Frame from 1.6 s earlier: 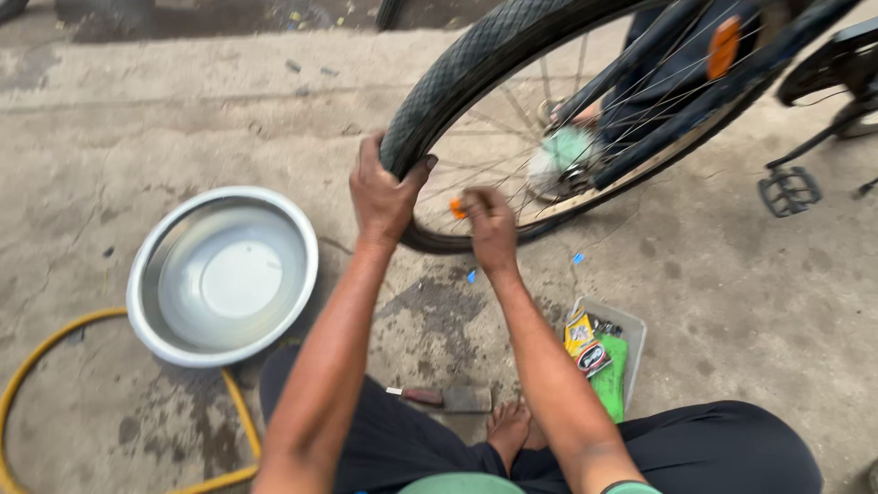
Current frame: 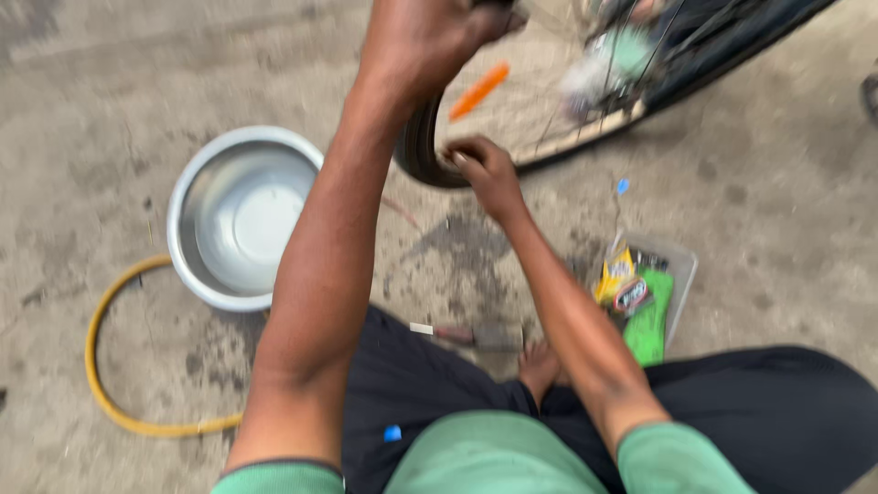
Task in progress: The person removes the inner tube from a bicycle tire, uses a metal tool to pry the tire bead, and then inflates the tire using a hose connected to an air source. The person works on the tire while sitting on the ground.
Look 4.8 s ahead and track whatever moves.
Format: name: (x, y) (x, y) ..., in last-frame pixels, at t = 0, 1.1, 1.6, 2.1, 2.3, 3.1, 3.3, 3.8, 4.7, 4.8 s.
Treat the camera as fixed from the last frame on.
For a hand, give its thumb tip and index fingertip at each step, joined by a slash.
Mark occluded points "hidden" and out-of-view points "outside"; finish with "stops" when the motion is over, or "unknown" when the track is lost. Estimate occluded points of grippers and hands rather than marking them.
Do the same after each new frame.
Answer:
bicycle front wheel with black tire: (590, 62) hidden hidden hidden (564, 67) (550, 75) (546, 66) (549, 65) (551, 52) (550, 61)
metal pry tool with red handle: (443, 332) (443, 332) (439, 262) (432, 172) (457, 100) (354, 166) (451, 139) (418, 112) (471, 124) (469, 127)
right hand: (456, 143)/(450, 131) (501, 241)/(500, 229) (469, 280)/(468, 272) (510, 179)/(500, 170) (492, 125)/(476, 117) (355, 199)/(367, 207) (493, 189)/(489, 170) (459, 168)/(455, 157) (521, 162)/(529, 152) (516, 167)/(520, 159)

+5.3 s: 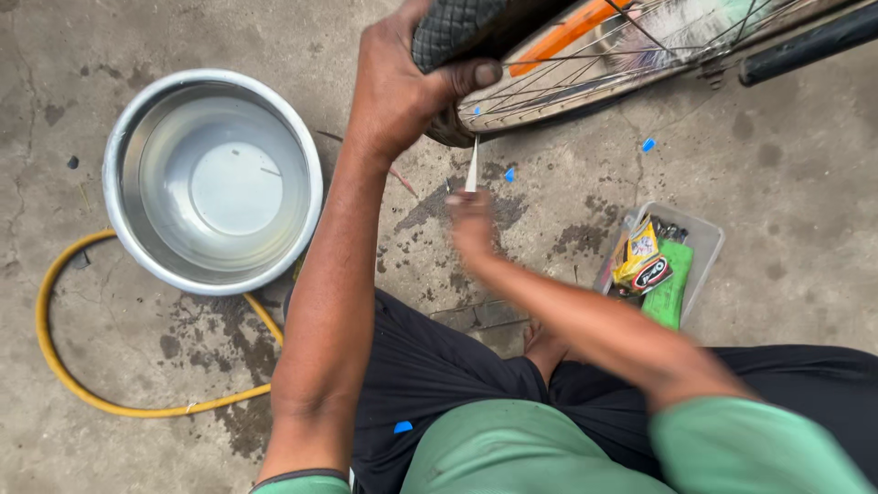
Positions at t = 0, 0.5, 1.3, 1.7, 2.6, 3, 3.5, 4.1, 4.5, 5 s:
bicycle front wheel with black tire: (617, 48) (618, 47) (633, 56) (620, 61) (625, 57) outside outside (652, 35) (497, 99) outside
metal pry tool with red handle: (471, 185) (431, 207) (496, 207) (491, 193) (409, 251) (528, 200) (550, 123) (498, 250) (485, 281) (536, 326)
left hand: (501, 84)/(472, 33) (476, 64)/(449, 15) (462, 99)/(432, 33) (464, 96)/(439, 37) (453, 83)/(427, 16) (442, 21)/outside (437, 26)/outside (458, 100)/(429, 44) (431, 113)/(404, 83) outside
right hand: (445, 183)/(456, 172) (404, 200)/(404, 199) (510, 140)/(505, 131) (509, 138)/(508, 134) (408, 210)/(412, 214) (504, 144)/(513, 129) (525, 68)/(497, 62) (400, 183)/(398, 177) (495, 259)/(499, 243) (553, 164)/(555, 160)

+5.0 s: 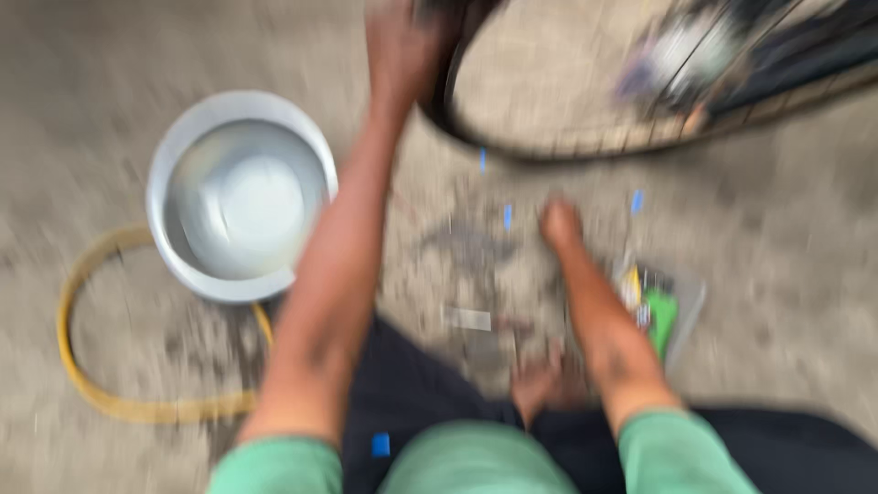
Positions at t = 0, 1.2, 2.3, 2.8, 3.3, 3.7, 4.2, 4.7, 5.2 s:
bicycle front wheel with black tire: (638, 62) (674, 48) (629, 111) (571, 31) (578, 36) (577, 110) (577, 142) (605, 131) (634, 121)
left hand: (451, 52)/(435, 46) outside (440, 28)/(439, 47) (311, 37)/(353, 39) (215, 48)/(198, 25) (188, 243)/(167, 227) (182, 190)/(201, 173) (272, 195)/(282, 199) (205, 198)/(219, 178)
right hand: (545, 214)/(547, 211) (528, 41)/(518, 39) (466, 108)/(455, 108) (386, 104)/(374, 109) (411, 116)/(399, 106) (483, 130)/(461, 117) (500, 130)/(478, 131) (509, 138)/(502, 136) (528, 106)/(507, 112)

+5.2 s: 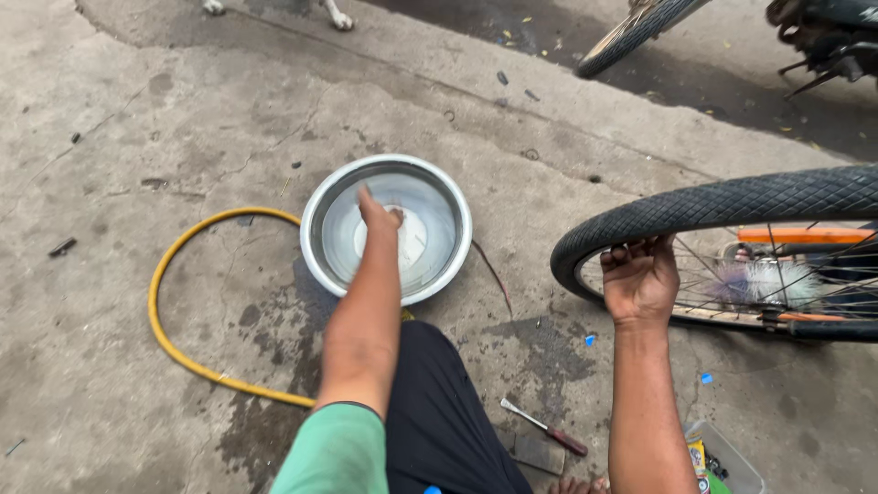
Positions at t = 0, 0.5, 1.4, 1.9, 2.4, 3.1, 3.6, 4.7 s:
bicycle front wheel with black tire: (755, 268) (740, 263) (668, 261) (636, 260) (659, 217) (642, 203) (656, 194) (585, 240)
small metal valve piece: (553, 291) (553, 291) (553, 291) (522, 288) (497, 286) (496, 221) (505, 221) hidden
left hand: (354, 162)/(367, 154) (389, 124)/(391, 122) unknown
right hand: (675, 222)/(653, 219) (673, 226)/(661, 222) (617, 274)/(610, 277) (529, 305)/(529, 296) (497, 293)/(493, 287) (510, 223)/(505, 222) (515, 216)/(509, 218) (537, 242)/(542, 234)

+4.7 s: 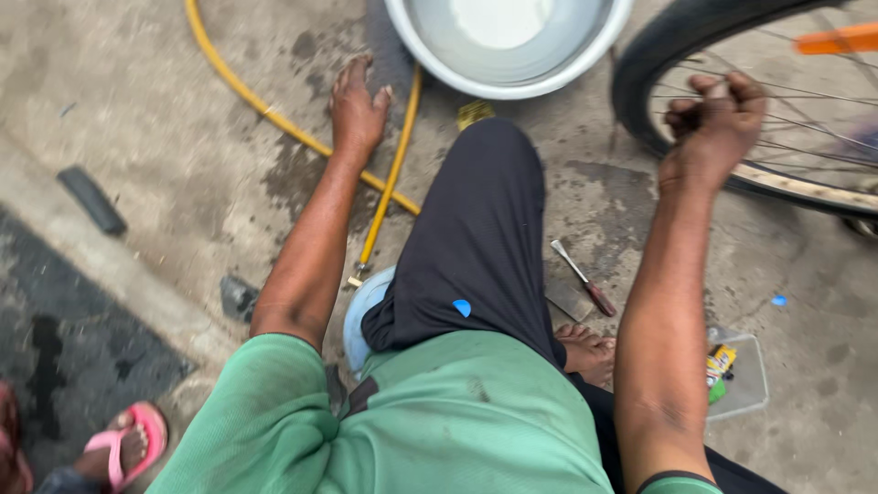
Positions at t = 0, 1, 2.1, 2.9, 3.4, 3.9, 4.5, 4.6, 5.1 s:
bicycle front wheel with black tire: (782, 110) (851, 53) (638, 146) (709, 157) outside outside outside outside outside
yellow air hose: (240, 89) (161, 80) (178, 150) (172, 116) (229, 25) (247, 11) stops
left hand: (385, 99)/(366, 67) (340, 204)/(327, 191) (390, 280)/(369, 266) (390, 278)/(372, 260) (400, 252)/(385, 238) stops
right hand: (709, 90)/(723, 81) (645, 32)/(628, 42) (679, 98)/(667, 99) (719, 84)/(686, 75) (710, 41)/(694, 53) (707, 51)/(696, 54) (707, 48)/(684, 59) (702, 54)/(687, 60) (696, 63)/(686, 50)

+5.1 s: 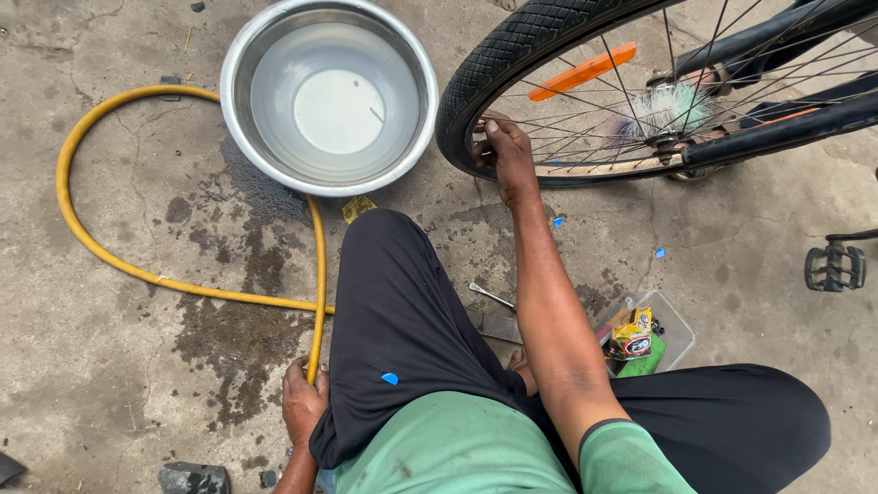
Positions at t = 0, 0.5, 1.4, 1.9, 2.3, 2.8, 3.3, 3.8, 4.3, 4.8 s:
bicycle front wheel with black tire: (645, 96) (648, 95) (666, 89) (658, 90) (660, 93) (644, 88) (637, 88) (640, 89) (640, 92) (627, 96)
yellow air hose: (66, 206) (56, 190) stops
left hand: (321, 365)/(303, 360) (345, 260)/(311, 237) (464, 129)/(456, 106) (463, 129)/(455, 107) (463, 129)/(454, 106) (459, 133)/(449, 110) (458, 137)/(447, 110) (457, 136)/(443, 110) (456, 138)/(444, 110) (401, 137)/(410, 104)
right hand: (491, 119)/(481, 112) (484, 121)/(481, 115) (497, 116)/(486, 127) (495, 119)/(483, 124) (491, 120)/(485, 122) (491, 120)/(483, 128) (491, 121)/(491, 125) (487, 126)/(484, 127) (492, 125)/(486, 128) (516, 139)/(513, 138)

